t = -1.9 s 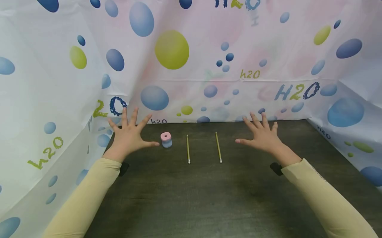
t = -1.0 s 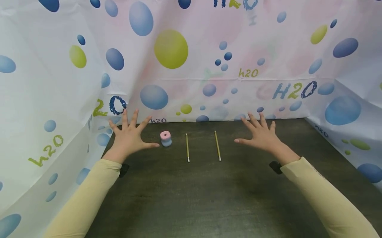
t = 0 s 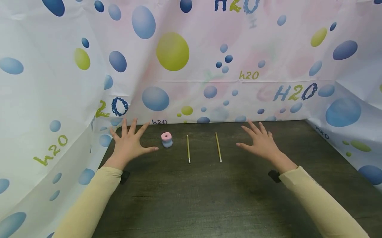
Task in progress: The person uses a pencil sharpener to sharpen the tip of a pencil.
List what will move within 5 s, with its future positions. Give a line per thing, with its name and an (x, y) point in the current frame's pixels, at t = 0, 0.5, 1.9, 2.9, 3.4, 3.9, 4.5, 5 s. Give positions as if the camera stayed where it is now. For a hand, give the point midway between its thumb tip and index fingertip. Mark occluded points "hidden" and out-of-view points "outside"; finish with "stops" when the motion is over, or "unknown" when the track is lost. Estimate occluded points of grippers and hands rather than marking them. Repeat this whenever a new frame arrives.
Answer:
left hand: (151, 135) (150, 140) (149, 146) (150, 143) (154, 141) (158, 138) (162, 137) (166, 138)
right hand: (240, 135) (241, 141) (240, 149) (236, 144) (229, 142) (226, 140) (223, 138) (221, 139)

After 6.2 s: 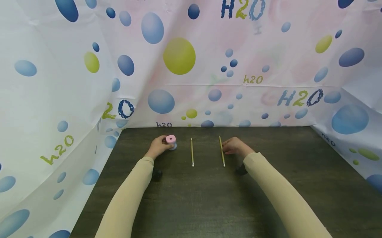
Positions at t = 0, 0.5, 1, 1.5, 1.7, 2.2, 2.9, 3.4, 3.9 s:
pink and blue pencil sharpener: (171, 142) (171, 142) (171, 142) (171, 142) (171, 142) (170, 142) (169, 140) (166, 138) (165, 137)
yellow pencil: (222, 151) (222, 151) (222, 151) (224, 149) (224, 149) (223, 149) (223, 149) (224, 147) (226, 145)

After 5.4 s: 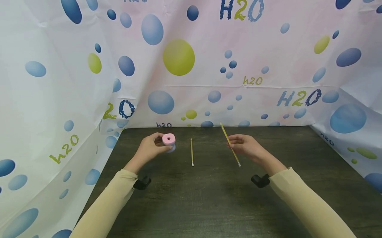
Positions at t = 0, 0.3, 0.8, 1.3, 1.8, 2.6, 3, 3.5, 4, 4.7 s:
pink and blue pencil sharpener: (169, 142) (171, 145) (175, 150) (179, 154) (184, 156) (188, 156) stops
yellow pencil: (230, 145) (228, 146) (226, 149) (224, 154) (221, 158) (218, 161) (220, 161) (220, 161) (218, 160) (218, 157)
left hand: (168, 143) (170, 145) (174, 150) (179, 154) (185, 156) (190, 156) (191, 157) stops
right hand: (228, 142) (226, 144) (225, 148) (222, 153) (219, 158) (216, 161) (216, 161) (218, 162) (216, 160) (213, 158)

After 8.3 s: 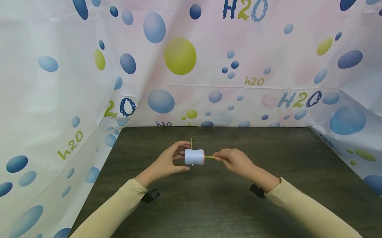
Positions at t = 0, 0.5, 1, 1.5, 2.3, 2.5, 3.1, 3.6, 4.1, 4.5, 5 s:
pink and blue pencil sharpener: (195, 157) (194, 155) (195, 154) (197, 158) (199, 156) (199, 156) (196, 158) (197, 155) (198, 157) (198, 157) (201, 152)
yellow pencil: (221, 158) (221, 155) (222, 154) (223, 158) (225, 155) (225, 156) (223, 158) (224, 153) (224, 156) (225, 158) (227, 152)

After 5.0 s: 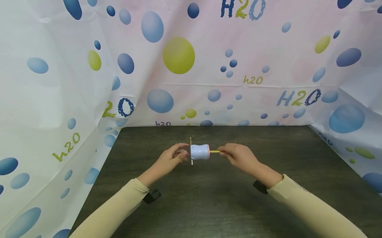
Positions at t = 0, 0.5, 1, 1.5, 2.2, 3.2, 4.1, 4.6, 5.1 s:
yellow pencil: (226, 152) (223, 155) (225, 161) (223, 158) (218, 150) (220, 159) (220, 154) stops
left hand: (189, 149) (193, 160) (191, 162) (190, 158) (188, 153) (190, 160) (190, 158) (188, 155) (187, 155)
right hand: (219, 153) (221, 155) (216, 163) (216, 159) (210, 152) (211, 161) (215, 155) (211, 157) (210, 154)

